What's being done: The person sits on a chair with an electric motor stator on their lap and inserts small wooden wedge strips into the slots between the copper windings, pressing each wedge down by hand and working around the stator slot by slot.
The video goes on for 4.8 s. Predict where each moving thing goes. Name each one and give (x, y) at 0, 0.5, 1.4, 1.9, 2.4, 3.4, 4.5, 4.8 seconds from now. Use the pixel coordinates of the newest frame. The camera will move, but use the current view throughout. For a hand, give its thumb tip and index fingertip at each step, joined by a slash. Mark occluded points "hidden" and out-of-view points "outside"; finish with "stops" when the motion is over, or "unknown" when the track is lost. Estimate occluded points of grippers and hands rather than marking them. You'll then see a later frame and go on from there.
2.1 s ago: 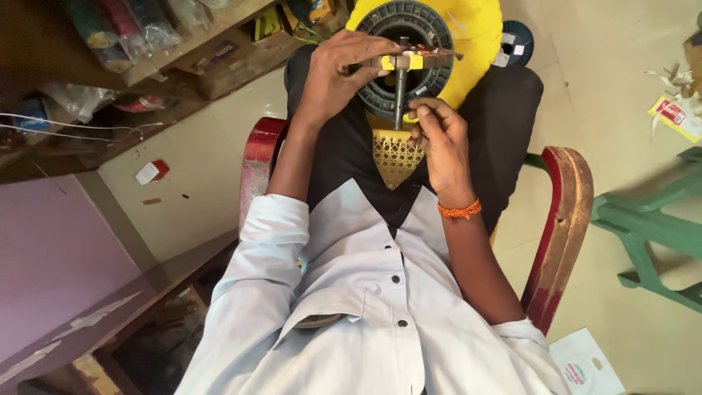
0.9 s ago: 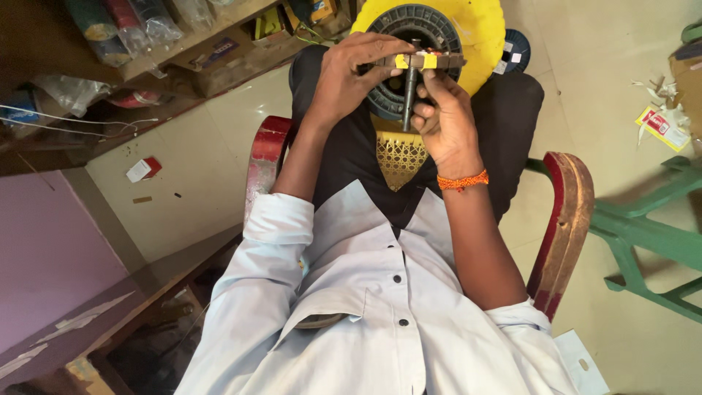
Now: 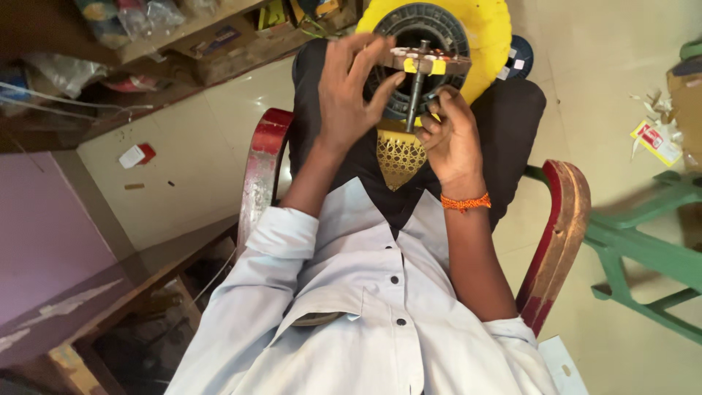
motor stator with steel shaft: (423, 64) (423, 64) (423, 64) (423, 64) (423, 64) (431, 43) outside outside
wide yellow tape piece: (439, 67) (439, 67) (439, 67) (439, 67) (439, 67) (432, 17) outside outside
narrow yellow tape piece: (410, 66) (410, 66) (410, 66) (410, 66) (410, 66) (402, 29) outside outside
left hand: (398, 74)/(391, 42) (395, 91)/(392, 80) (358, 156)/(356, 147) (367, 181)/(366, 178) (362, 169)/(360, 166) (437, 20)/(428, 4) outside outside
right hand: (445, 80)/(440, 76) (446, 92)/(441, 90) (413, 123)/(401, 107) (422, 138)/(409, 129) (418, 135)/(404, 132) (489, 119)/(479, 112) (497, 84)/(477, 82) (356, 158)/(341, 147)

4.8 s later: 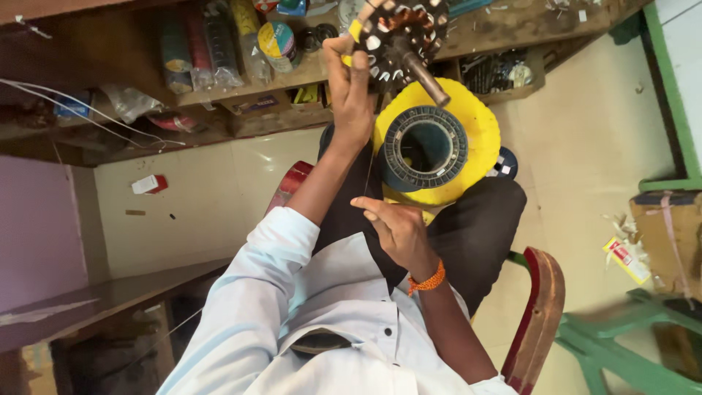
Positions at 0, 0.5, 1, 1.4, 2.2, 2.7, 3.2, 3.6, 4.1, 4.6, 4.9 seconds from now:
motor stator with steel shaft: (399, 39) (393, 42) (376, 24) (394, 40) (414, 73) (439, 115) (434, 103) (449, 124) (440, 110) (442, 139) (441, 150)
wide yellow tape piece: (355, 30) (369, 23) (341, 16) (375, 55) (399, 83) (429, 119) (405, 88) (433, 116) (437, 103) (442, 141) (441, 150)
narrow yellow tape piece: (347, 59) (349, 49) (332, 50) (359, 83) (376, 106) (401, 137) (388, 114) (408, 131) (411, 113) (419, 142) (421, 140)
left hand: (359, 50)/(359, 44) (361, 42)/(357, 33) (342, 38)/(334, 28) (373, 70)/(359, 56) (396, 100)/(384, 86) (417, 130)/(410, 118) (404, 111)/(397, 106) (425, 134)/(421, 123) (434, 114)/(430, 96) (427, 147)/(451, 125) (424, 151)/(456, 143)
right hand: (367, 211)/(357, 200) (569, 171)/(549, 170) (496, 196)/(499, 180) (407, 108)/(387, 104) (471, 127)/(462, 127) (470, 149)/(464, 143) (472, 210)/(471, 224) (467, 139)/(457, 141) (483, 165)/(471, 170) (454, 199)/(448, 189) (446, 210)/(438, 198)

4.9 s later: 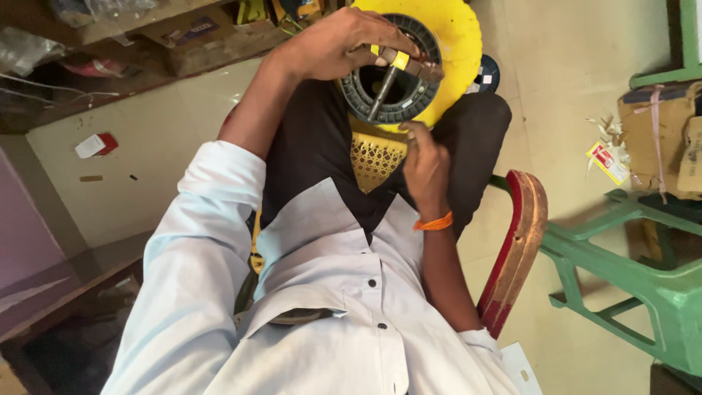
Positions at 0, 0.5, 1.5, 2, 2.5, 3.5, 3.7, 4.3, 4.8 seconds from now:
motor stator with steel shaft: (401, 61) (391, 79) (389, 73) stops
thin copper wire: hidden hidden (383, 128) (401, 100) hidden hidden hidden hidden hidden
wide yellow tape piece: (400, 60) (385, 76) stops
left hand: (379, 65)/(417, 48) (379, 84)/(410, 75) (378, 121)/(379, 111) (384, 107)/(385, 102) (389, 100)/(384, 98) (423, 47)/outside (414, 54)/outside (400, 56)/(472, 26) (386, 58)/(456, 40)
right hand: (413, 136)/(404, 122) (375, 145)/(366, 132) (394, 129)/(391, 122) (423, 83)/(424, 84) (442, 63)/(442, 66) (447, 12)/(454, 13) (441, 29)/(448, 28) (401, 103)/(405, 98) (354, 113)/(358, 109)

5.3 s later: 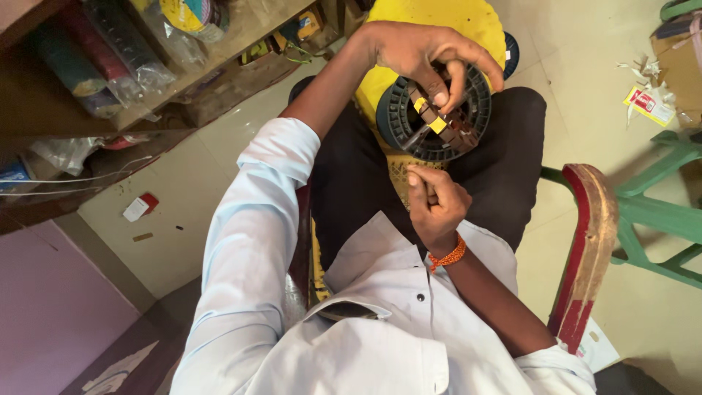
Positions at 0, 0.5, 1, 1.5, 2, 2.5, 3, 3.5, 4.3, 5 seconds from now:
motor stator with steel shaft: (443, 118) (443, 118) (437, 123) (442, 120) (453, 116) (453, 116) (452, 110) (451, 113) (443, 115) (461, 82)
wide yellow tape piece: (438, 125) (438, 125) (427, 128) (430, 124) (445, 127) (445, 127) (451, 122) (449, 124) (440, 128) (471, 99)
narrow yellow tape piece: (419, 104) (419, 104) (419, 104) (419, 104) (419, 104) (419, 104) (431, 100) (430, 103) (422, 107) (442, 91)
left hand: (452, 121)/(518, 94) (440, 119)/(476, 107) (411, 147)/(435, 109) (423, 145)/(455, 98) (381, 135)/(377, 103) (379, 138)/(383, 130) (433, 120)/(431, 120) (433, 119)/(428, 128) (409, 137)/(413, 119) (419, 171)/(416, 170)
right hand: (411, 172)/(414, 166) (387, 161)/(390, 157) (407, 162)/(408, 157) (406, 159)/(411, 157) (411, 175)/(414, 171) (412, 168)/(414, 155) (472, 101)/(467, 88) (467, 105)/(464, 69) (455, 164)/(473, 121) (488, 90)/(491, 70)

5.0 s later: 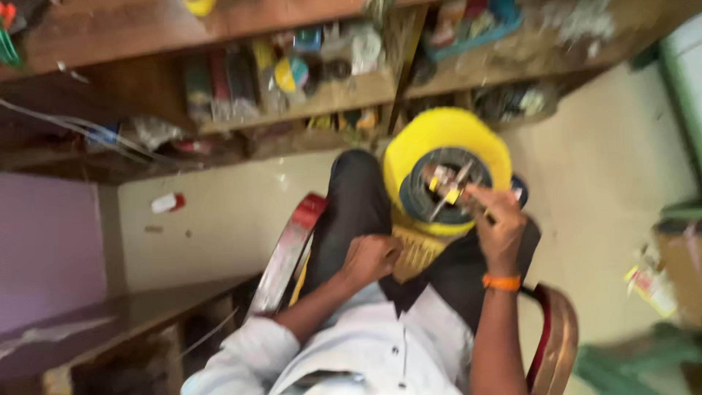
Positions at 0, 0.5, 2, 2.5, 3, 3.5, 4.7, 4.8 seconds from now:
flat tapered wooden strip: hidden hidden outside outside (470, 299) (457, 292) (468, 267) (474, 278)
left hand: (402, 247)/(400, 245) (405, 282)/(407, 280) (384, 218)/(384, 211) (377, 207)/(381, 204) (445, 286)/(450, 283) (432, 282)/(441, 262) (442, 299)/(444, 263) (443, 296)/(443, 258)
right hand: (467, 199)/(472, 185) (452, 248)/(445, 242) outside outside (505, 300)/(507, 291) (491, 314)/(485, 277) (469, 263)/(481, 265) (478, 266)/(494, 272)

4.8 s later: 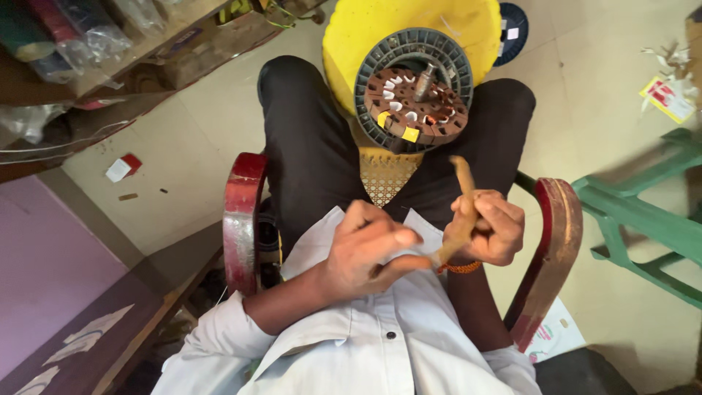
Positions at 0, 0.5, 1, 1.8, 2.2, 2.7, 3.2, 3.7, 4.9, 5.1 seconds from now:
motor stator with steel shaft: (415, 105) (417, 107) (409, 117) (413, 117) (413, 116) (411, 117) stops
flat tapered wooden strip: (465, 214) (498, 205) (487, 189) (491, 197) (508, 198) (495, 194) (489, 190) (492, 164) (478, 162) (478, 162)
wide yellow tape piece: (410, 134) (411, 133) (418, 149) (415, 149) (415, 150) (414, 153) (375, 145) (401, 164) (402, 149) (404, 148)
narrow yellow tape piece: (383, 117) hidden hidden hidden hidden hidden (385, 149) (385, 143) hidden hidden
left hand: (430, 254)/(420, 226) (397, 132)/(417, 96) (403, 160)/(403, 133) (402, 156)/(417, 140) (409, 147)/(413, 136) (397, 153)/(415, 145) (367, 148)/(360, 144) (397, 168)/(389, 165) (402, 154)/(390, 149) (405, 153)/(392, 147)
right hand: (468, 199)/(488, 201) (485, 192)/(520, 193) (477, 177)/(526, 181) (488, 187)/(534, 186) (498, 188)/(539, 186) (487, 185)/(512, 180) (479, 178)/(499, 171) (478, 162)/(492, 136) (467, 156)/(487, 134) (467, 157)/(487, 134)

